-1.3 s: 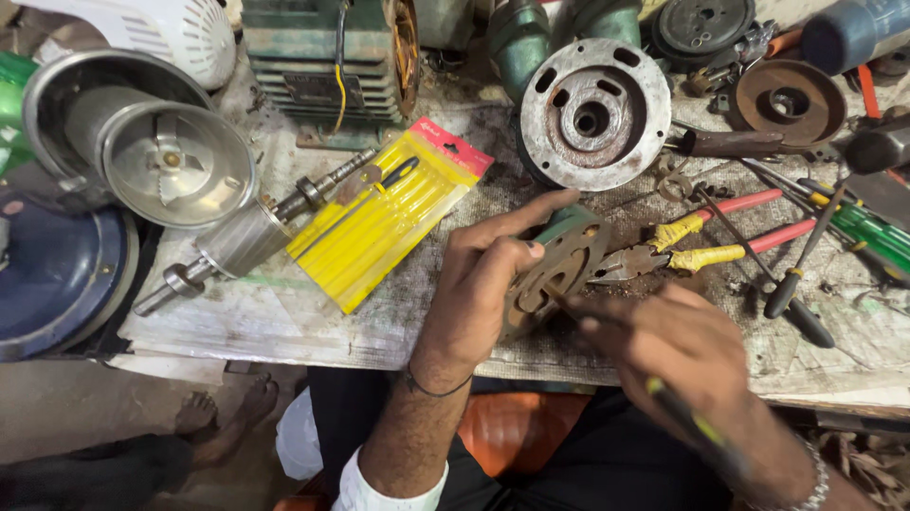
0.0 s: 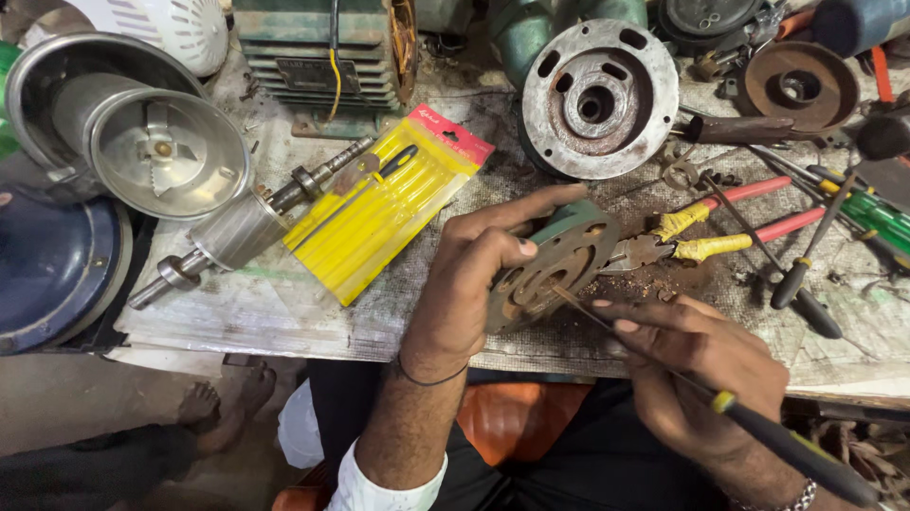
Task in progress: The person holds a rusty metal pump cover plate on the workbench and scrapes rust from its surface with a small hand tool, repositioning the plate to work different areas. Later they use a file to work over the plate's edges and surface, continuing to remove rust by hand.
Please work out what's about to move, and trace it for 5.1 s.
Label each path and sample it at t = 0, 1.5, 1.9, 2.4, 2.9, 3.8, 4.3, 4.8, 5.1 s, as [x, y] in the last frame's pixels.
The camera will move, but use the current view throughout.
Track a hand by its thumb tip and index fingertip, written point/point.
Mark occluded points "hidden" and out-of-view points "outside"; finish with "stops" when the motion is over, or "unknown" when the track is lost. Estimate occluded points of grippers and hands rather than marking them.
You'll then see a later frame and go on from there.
rusty green pump cover plate: [555, 264] [572, 254] stops
file with black and yellow handle: [711, 395] [702, 386] [732, 428] [709, 422] [715, 407] [735, 421] [731, 397] [698, 351] [699, 352]
left hand: [516, 247]/[578, 197] [559, 241]/[579, 200] [571, 228]/[588, 210] [553, 215]/[581, 200] stops
right hand: [599, 321]/[621, 325] [611, 322]/[609, 305] [614, 324]/[624, 319] [598, 319]/[605, 307] [607, 319]/[604, 301] [627, 308]/[612, 294] [617, 315]/[610, 298] [608, 314]/[593, 294] [616, 310]/[604, 289]

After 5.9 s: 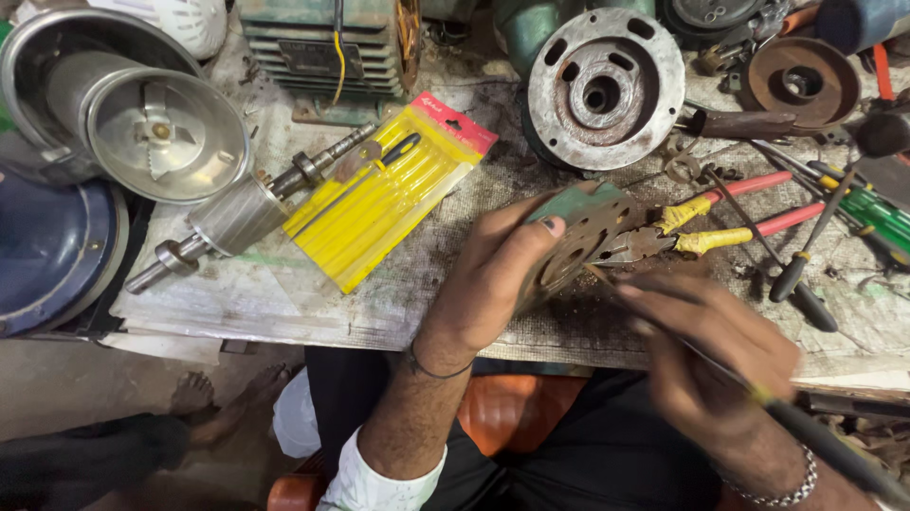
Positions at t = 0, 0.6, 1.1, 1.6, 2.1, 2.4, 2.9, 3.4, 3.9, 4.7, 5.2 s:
file with black and yellow handle: [751, 390] [697, 366] [693, 373] [644, 375] [659, 359] [717, 339] [733, 370] [730, 384] [678, 367] [684, 361] [726, 365]
left hand: [554, 224]/[596, 194] [547, 224]/[591, 192] [545, 224]/[590, 190] [547, 220]/[591, 192] [547, 222]/[587, 192] [547, 219]/[590, 193] [546, 219]/[590, 190] [550, 222]/[588, 191] [529, 230]/[590, 196] [532, 222]/[580, 194] [548, 220]/[558, 206]
right hand: [629, 299]/[619, 280] [612, 310]/[603, 284] [613, 292]/[609, 270] [591, 310]/[587, 287] [583, 306]/[571, 281] [616, 301]/[603, 277] [624, 289]/[616, 264] [627, 296]/[619, 274] [594, 326]/[586, 295] [597, 315]/[592, 289] [630, 293]/[631, 275]

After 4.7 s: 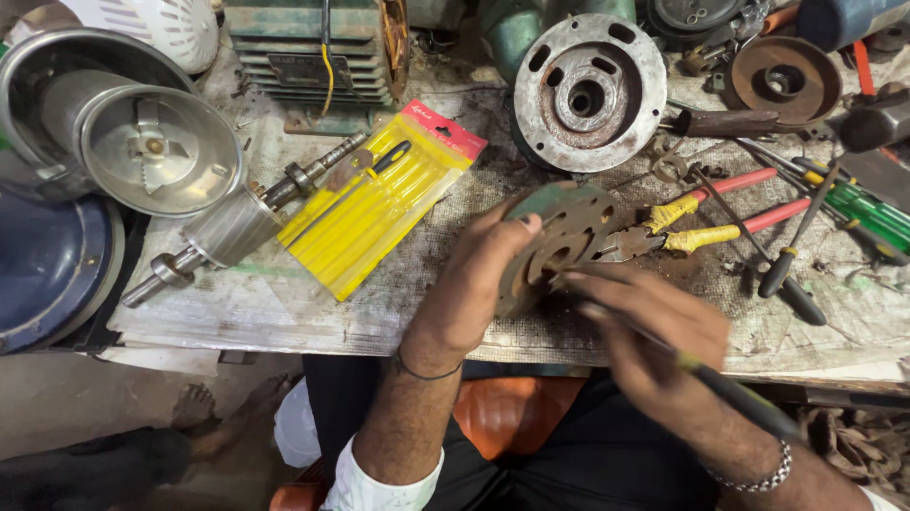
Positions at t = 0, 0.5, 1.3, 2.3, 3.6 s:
rusty green pump cover plate: [556, 246] [557, 235] [568, 241] stops
file with black and yellow handle: [680, 358] [721, 360] [714, 375] [747, 397] [677, 337]
left hand: [524, 224]/[572, 195] [540, 222]/[550, 208] [553, 220]/[572, 216] [543, 217]/[573, 194] [545, 216]/[568, 189]
right hand: [592, 315]/[586, 289] [624, 292]/[624, 274] [606, 303]/[599, 278] [625, 295]/[612, 282] [590, 302]/[586, 278]

